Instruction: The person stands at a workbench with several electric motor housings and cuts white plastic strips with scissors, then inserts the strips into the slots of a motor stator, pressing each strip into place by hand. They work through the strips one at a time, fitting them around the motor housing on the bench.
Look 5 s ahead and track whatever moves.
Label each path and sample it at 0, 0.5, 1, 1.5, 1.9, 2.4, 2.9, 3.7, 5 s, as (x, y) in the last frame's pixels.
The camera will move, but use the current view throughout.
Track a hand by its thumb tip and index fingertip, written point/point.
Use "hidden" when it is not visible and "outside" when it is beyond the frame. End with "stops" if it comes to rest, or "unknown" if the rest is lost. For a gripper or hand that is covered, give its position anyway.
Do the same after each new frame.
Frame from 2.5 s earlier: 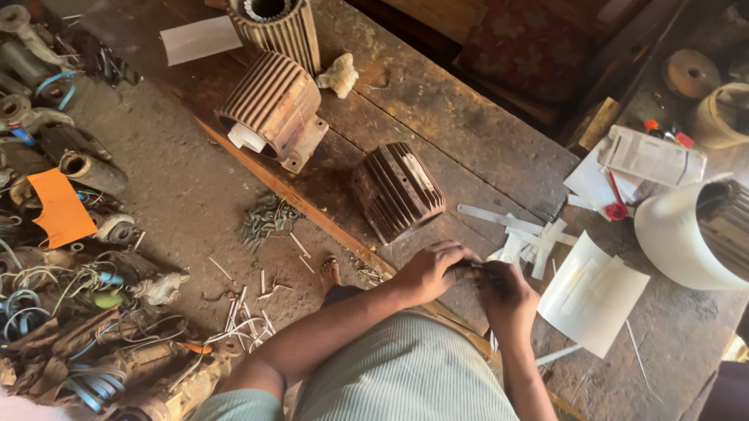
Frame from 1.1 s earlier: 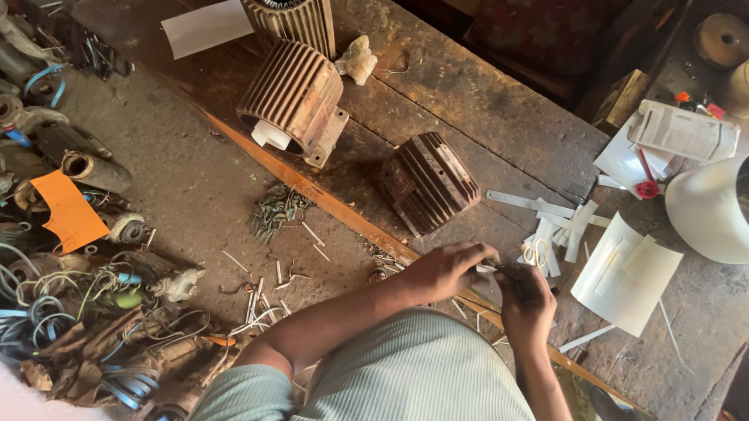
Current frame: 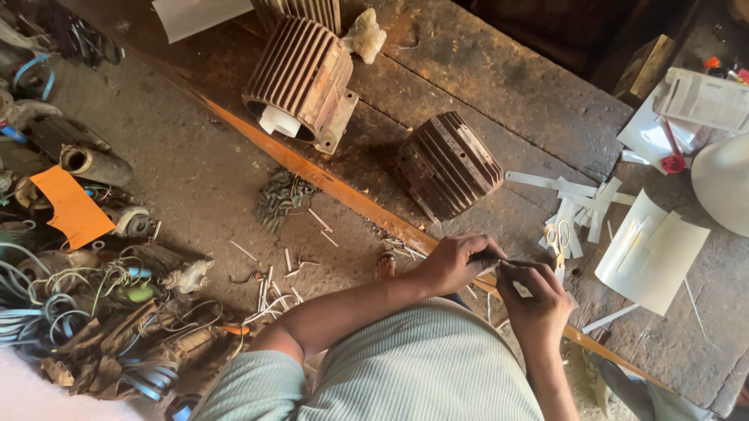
gold-handled scissors: (559, 251) (559, 251) (559, 251) (530, 255) (514, 255) (541, 267) (550, 264) (520, 245) (552, 258)
white plastic strip: (502, 262) (478, 279) (522, 251) (490, 228) (486, 231) (512, 246) (503, 238) (489, 227) (457, 215)
left hand: (495, 266)/(498, 257) (492, 267)/(492, 259) (517, 245)/(513, 244) (490, 262)/(509, 247) (489, 264)/(496, 256) (503, 277)/(509, 278) (528, 234)/(522, 234) (501, 257)/(507, 249) (430, 243)/(426, 234)
right hand: (504, 273)/(509, 269) (501, 274)/(507, 268) (529, 258)/(541, 254) (518, 255)/(527, 247) (517, 261)/(522, 251) (517, 253)/(514, 251) (529, 252)/(538, 256) (520, 247)/(529, 241) (460, 212)/(458, 207)

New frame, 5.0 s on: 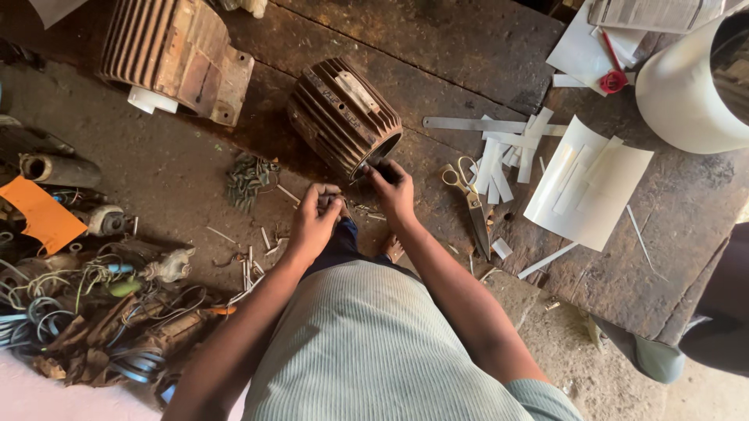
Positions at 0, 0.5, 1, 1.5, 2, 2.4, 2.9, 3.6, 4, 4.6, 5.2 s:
white plastic strip: hidden hidden hidden hidden hidden hidden hidden (497, 152) (439, 218) (392, 259) (375, 244)
left hand: (339, 201)/(336, 192) (340, 206)/(338, 197) (320, 188)/(318, 183) (275, 82)/(259, 78) (291, 81)/(295, 76) (288, 84)/(291, 81) (286, 80)/(286, 82) (274, 112)/(270, 100) (390, 222)/(385, 197) (403, 243)/(405, 229) (379, 227)/(381, 222)
right hand: (366, 165)/(367, 160) (362, 160)/(366, 155) (368, 179)/(372, 172) (366, 170)/(371, 163) (357, 169)/(370, 154) (360, 169)/(370, 152) (483, 159)/(494, 148) (490, 145)/(506, 137) (455, 194)/(463, 187) (413, 246)/(418, 240) (386, 242)/(397, 236)

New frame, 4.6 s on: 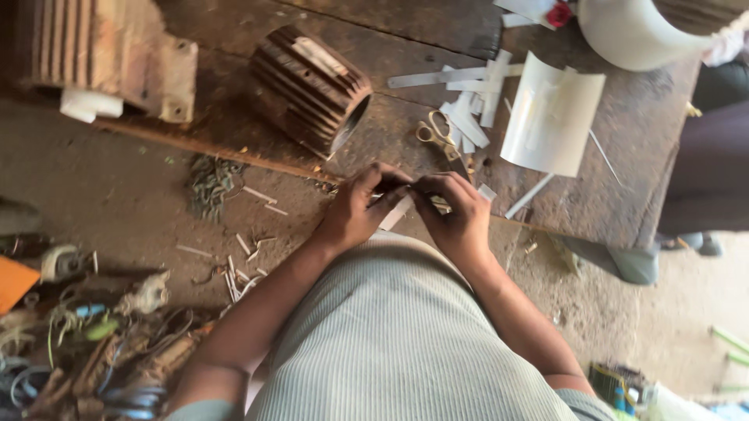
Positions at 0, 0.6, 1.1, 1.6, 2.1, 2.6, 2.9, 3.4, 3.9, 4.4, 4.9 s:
white plastic strip: (398, 212) (380, 198) (368, 180) (358, 179) (374, 186) (377, 187) (381, 188) (377, 178) (368, 163) (370, 174) (379, 184)
left hand: (404, 193)/(405, 179) (379, 181)/(381, 176) (364, 173)/(363, 168) (358, 168)/(363, 158) (375, 180)/(374, 172) (367, 194)/(372, 169) (377, 191)/(379, 178) (379, 180)/(377, 170) (368, 167)/(366, 159) (380, 167)/(378, 153) (391, 172)/(390, 160)
right hand: (416, 194)/(420, 186) (389, 194)/(400, 185) (367, 196)/(376, 181) (369, 178)/(376, 166) (383, 187)/(389, 178) (394, 194)/(397, 182) (386, 203)/(389, 188) (386, 191)/(386, 180) (375, 167)/(380, 165) (393, 163)/(396, 157) (399, 177)/(401, 170)

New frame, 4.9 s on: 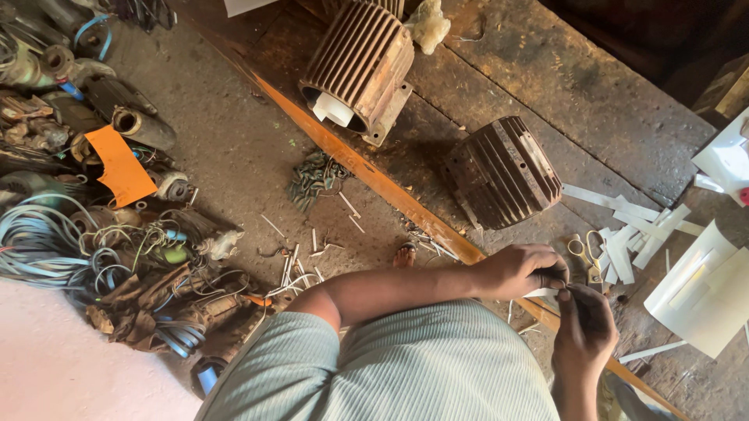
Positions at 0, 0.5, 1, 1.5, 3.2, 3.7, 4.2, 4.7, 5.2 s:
gold-handled scissors: (591, 267) (593, 263) (591, 278) (576, 270) (587, 262) (582, 255) stops
white plastic strip: (541, 292) (531, 230) (536, 238) (538, 234) (544, 234) stops
left hand: (558, 289)/(561, 277) (562, 259)/(556, 256) (536, 278)/(546, 268) (543, 272)/(553, 259) unknown
right hand: (564, 297)/(569, 291) (579, 257)/(613, 252) (577, 267)/(585, 260) (562, 262)/(571, 267) (539, 234)/(578, 252) (535, 227)/(560, 249) (540, 229)/(565, 247) (540, 228)/(555, 246) (539, 227)/(556, 243)

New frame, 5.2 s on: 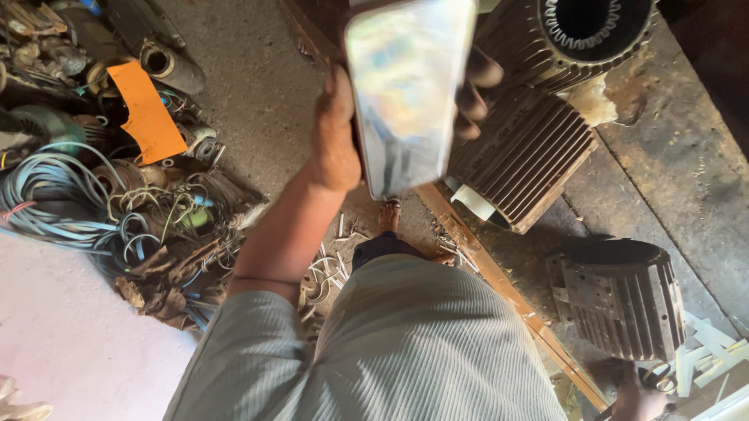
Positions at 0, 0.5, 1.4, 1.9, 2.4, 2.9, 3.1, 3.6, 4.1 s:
gold-handled scissors: (655, 380) (654, 375) (657, 386) (667, 410) (641, 378) (688, 398) outside outside (685, 411)
white plastic strip: (634, 358) (634, 358) (634, 358) (634, 358) (618, 347) (619, 352) (652, 376) outside (614, 343)
smartphone: (407, 94) outside hidden hidden hidden hidden hidden hidden hidden
left hand: (328, 77)/(440, 46) outside unknown
right hand: (627, 344)/(636, 360) (624, 337)/(638, 356) (632, 341)/(646, 369) (661, 384)/(670, 385) (637, 383)/(649, 374) (677, 386)/(677, 382) (662, 396)/(640, 389) outside (673, 402)/(685, 396)

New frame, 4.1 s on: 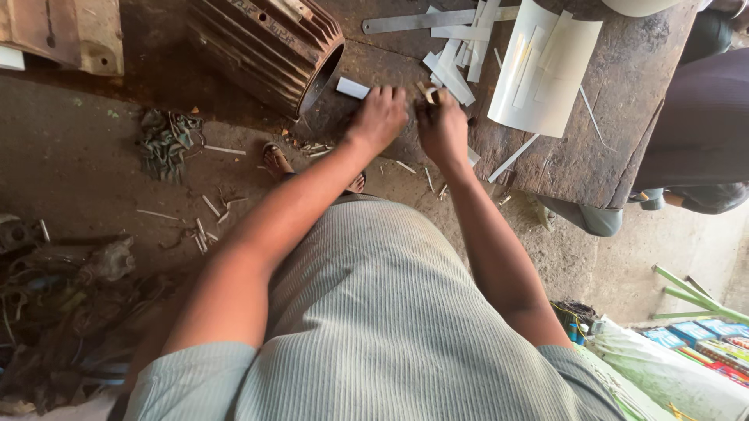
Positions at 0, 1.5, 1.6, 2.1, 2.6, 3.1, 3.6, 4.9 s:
gold-handled scissors: (428, 94) (436, 108) stops
small dark ribbed motor housing: (269, 49) (269, 49) (269, 49) (269, 49) (269, 49) (269, 49) (269, 49) outside
white plastic strip: (355, 89) (331, 128) (310, 101) (301, 92) (300, 98) (298, 104) hidden hidden
left hand: (396, 99)/(391, 98) (299, 136)/(294, 126) (285, 141)/(278, 130) (262, 160)/(254, 148) (176, 47)/(161, 40) (184, 5)/(166, 3) (187, 3)/outside outside
right hand: (417, 96)/(428, 81) (324, 133)/(328, 113) (314, 111)/(317, 99) (297, 97)/(299, 96) (306, 106)/(311, 103) (304, 106)/(307, 98) (293, 101)/(316, 72) (447, 102)/(463, 93)

